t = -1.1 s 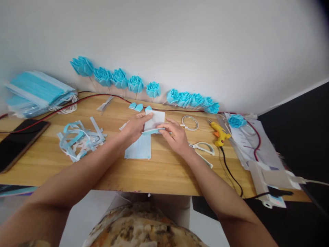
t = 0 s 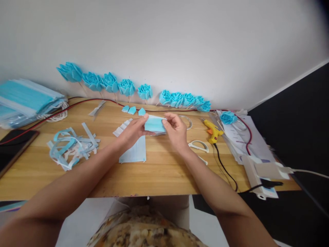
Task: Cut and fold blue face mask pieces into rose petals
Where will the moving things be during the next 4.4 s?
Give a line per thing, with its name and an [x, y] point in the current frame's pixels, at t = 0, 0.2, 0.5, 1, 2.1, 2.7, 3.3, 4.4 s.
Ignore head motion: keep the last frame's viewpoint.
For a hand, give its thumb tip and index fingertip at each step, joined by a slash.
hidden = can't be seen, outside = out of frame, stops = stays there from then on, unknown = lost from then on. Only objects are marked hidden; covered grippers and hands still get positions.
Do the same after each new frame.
light blue face mask piece: [155, 124] [155, 124] [154, 124] [154, 128] [157, 125] [157, 124] [157, 123] [160, 119]
left hand: [152, 114]/[157, 121] [155, 120]/[155, 122] [154, 119]/[152, 124] [155, 122]/[154, 128] [159, 132]/[157, 129] [156, 127]/[151, 127] [157, 125]/[152, 114] [161, 120]/[162, 126]
right hand: [163, 120]/[164, 116] [163, 120]/[163, 116] [161, 122]/[161, 115] [159, 123]/[158, 127] [164, 120]/[165, 124] [163, 120]/[165, 123] [164, 119]/[164, 123] [162, 121]/[160, 125]

